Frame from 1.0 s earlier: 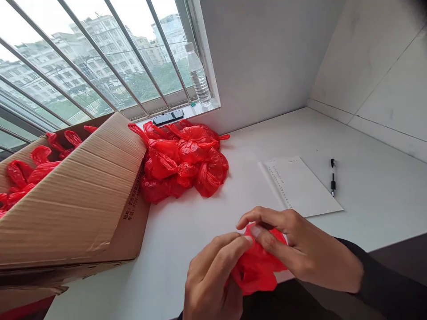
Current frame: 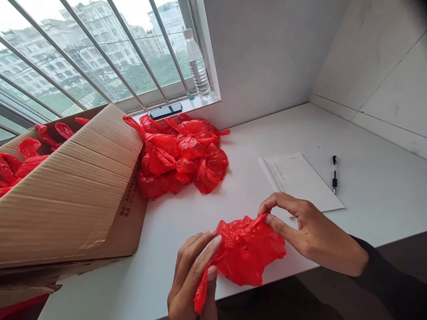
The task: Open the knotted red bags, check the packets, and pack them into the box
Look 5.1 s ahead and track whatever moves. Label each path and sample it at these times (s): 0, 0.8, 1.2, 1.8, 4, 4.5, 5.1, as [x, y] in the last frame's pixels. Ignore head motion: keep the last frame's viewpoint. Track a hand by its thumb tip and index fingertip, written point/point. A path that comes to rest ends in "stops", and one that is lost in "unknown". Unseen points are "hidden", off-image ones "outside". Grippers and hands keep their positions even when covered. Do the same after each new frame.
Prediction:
knotted red plastic bag: [247, 249] [246, 237] [241, 230] [244, 232] hidden [188, 198] [185, 166]
left hand: [211, 266]/[223, 243] [185, 268]/[197, 270] [185, 257]/[199, 252] [235, 229]/[236, 208] unknown
right hand: [267, 216]/[263, 222] [277, 209]/[275, 216] [275, 200]/[274, 205] [248, 226]/[237, 210] unknown

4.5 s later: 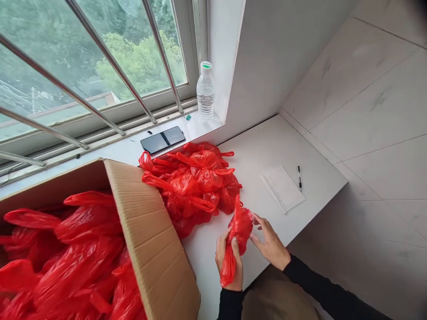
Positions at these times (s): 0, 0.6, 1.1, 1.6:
knotted red plastic bag: [239, 229] [210, 197] [230, 203] [230, 203]
left hand: [231, 240]/[231, 231] [218, 213]/[208, 205] [236, 268]/[214, 249] outside
right hand: [253, 237]/[251, 215] [229, 219]/[222, 203] [273, 267]/[273, 259] outside

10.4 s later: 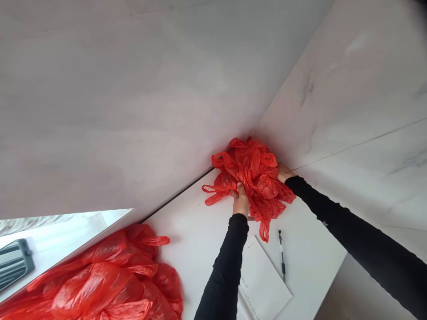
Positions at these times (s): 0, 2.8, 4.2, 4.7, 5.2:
bunch of red plastic bags: [250, 176] [288, 260] stops
knotted red plastic bag: hidden hidden [281, 234] [281, 221] outside

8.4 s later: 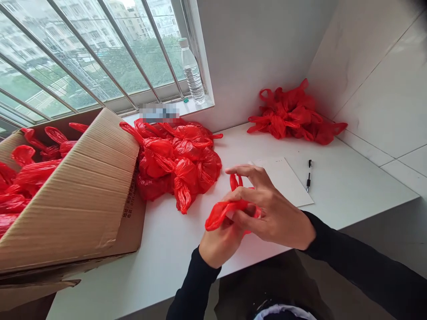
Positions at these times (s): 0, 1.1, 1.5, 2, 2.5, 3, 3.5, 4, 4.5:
knotted red plastic bag: [235, 212] [239, 219] [243, 220] [241, 212] [237, 204] [235, 210] [233, 211] [236, 217] [232, 219]
left hand: [255, 213]/[249, 217] [224, 207]/[237, 199] [223, 205]/[227, 199] [233, 210]/[235, 197] [215, 201]/[226, 200] [207, 193]/[216, 207] [195, 201]/[203, 214] [226, 206]/[215, 192] [224, 212]/[220, 196]
right hand: [232, 208]/[226, 199] [235, 200]/[234, 202] [229, 202]/[223, 204] [236, 191]/[237, 191] [235, 191]/[228, 186] [236, 188]/[240, 189] [258, 201]/[260, 207] [241, 213]/[238, 198] [241, 219]/[235, 201]

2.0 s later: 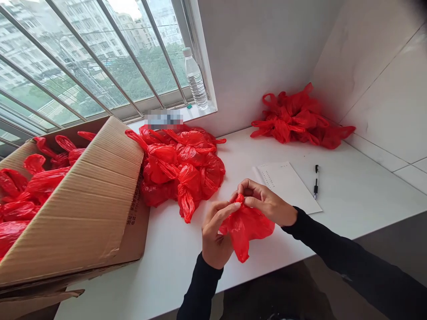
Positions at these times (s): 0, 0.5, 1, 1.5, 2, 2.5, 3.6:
knotted red plastic bag: [247, 223] [243, 214] [241, 221] [239, 220] [241, 225] [237, 226] [157, 142]
left hand: [239, 220]/[240, 207] [220, 211]/[232, 210] [212, 203]/[222, 216] [200, 210]/[208, 223] [230, 214]/[220, 198] [229, 220]/[225, 202] [153, 136]/[147, 131]
right hand: [241, 200]/[242, 200] [240, 200]/[233, 194] [242, 198]/[246, 198] [265, 210]/[267, 216] [246, 220]/[244, 205] [246, 226]/[240, 208] unknown

